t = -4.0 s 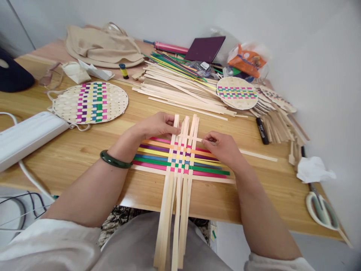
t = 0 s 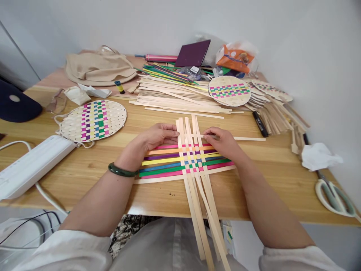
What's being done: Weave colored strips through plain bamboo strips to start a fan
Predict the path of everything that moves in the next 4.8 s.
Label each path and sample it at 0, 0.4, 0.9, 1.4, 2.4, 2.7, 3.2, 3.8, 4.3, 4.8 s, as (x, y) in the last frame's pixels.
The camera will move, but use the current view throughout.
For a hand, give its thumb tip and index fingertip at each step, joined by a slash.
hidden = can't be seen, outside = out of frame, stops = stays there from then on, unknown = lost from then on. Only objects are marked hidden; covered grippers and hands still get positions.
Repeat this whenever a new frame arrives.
partly woven mat of colored and plain bamboo strips: (193, 159) (195, 162) (195, 159) (194, 159) (190, 162) (189, 162) (187, 152) stops
single plain bamboo strip: (220, 137) (221, 138) (223, 135) (226, 136) (196, 138) (193, 141) (189, 133) stops
left hand: (182, 137)/(181, 134) (185, 138)/(185, 137) (181, 133)/(182, 133) (199, 166)/(181, 143) (193, 178)/(183, 146) (192, 178)/(185, 147) (187, 148)/(181, 131) (190, 143)/(182, 133) (188, 143)/(181, 135) (190, 143)/(183, 136)
right hand: (205, 137)/(204, 139) (206, 137)/(204, 139) (214, 135)/(213, 138) (213, 135)/(208, 137) (203, 138)/(200, 139) (203, 141)/(197, 141) (196, 140)/(193, 137) stops

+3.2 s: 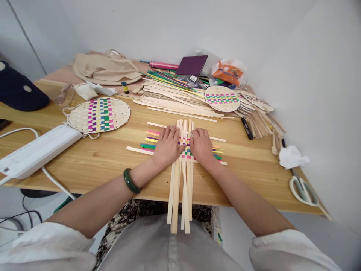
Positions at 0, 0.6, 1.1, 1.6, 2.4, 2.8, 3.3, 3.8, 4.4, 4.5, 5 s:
left hand: (185, 145)/(179, 129) (187, 140)/(180, 132) (186, 140)/(180, 133) (187, 140)/(181, 135) (183, 138)/(182, 136) (181, 142)/(180, 137) (183, 143)/(181, 137) (184, 142)/(182, 137) (178, 145)/(175, 134) (178, 145)/(176, 135) (181, 144)/(177, 138)

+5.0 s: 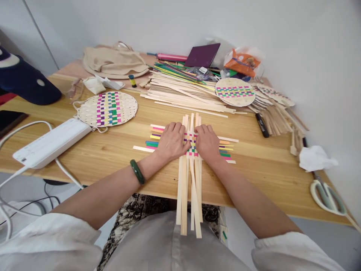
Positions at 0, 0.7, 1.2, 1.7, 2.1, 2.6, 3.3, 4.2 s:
left hand: (188, 140)/(184, 134) (179, 133)/(181, 130) (182, 131)/(181, 121) (196, 156)/(199, 138) (189, 148)/(185, 131) (160, 172)/(158, 159) (157, 172)/(158, 159) (156, 171)/(158, 159)
right hand: (199, 136)/(193, 134) (203, 136)/(197, 133) (211, 129)/(204, 129) (230, 131)/(224, 130) (265, 170)/(257, 165) (257, 174)/(252, 170) (259, 179)/(252, 171) (262, 186)/(252, 174)

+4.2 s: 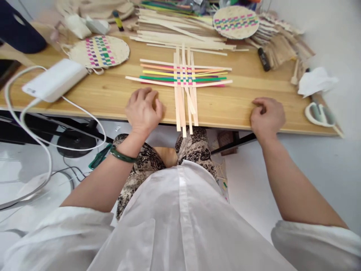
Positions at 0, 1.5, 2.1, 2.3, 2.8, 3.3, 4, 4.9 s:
left hand: (157, 101)/(158, 94) (162, 101)/(158, 91) (149, 137)/(138, 101) (144, 140)/(138, 102) (138, 137)/(140, 102) (139, 138)/(141, 102) (116, 126)/(133, 101) (125, 146)/(124, 110)
right hand: (259, 110)/(250, 104) (258, 107)/(249, 104) (262, 108)/(253, 101) (256, 125)/(255, 113) (243, 134)/(256, 115) (242, 134)/(257, 117) (241, 133)/(256, 116) (239, 136)/(257, 116)

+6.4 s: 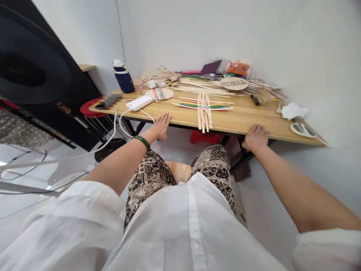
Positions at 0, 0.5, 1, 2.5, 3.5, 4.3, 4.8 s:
left hand: (163, 136)/(170, 117) (164, 137)/(170, 117) (165, 138)/(171, 116) (164, 137)/(170, 116) (167, 136)/(171, 116) (169, 135)/(171, 114) (171, 134)/(172, 115)

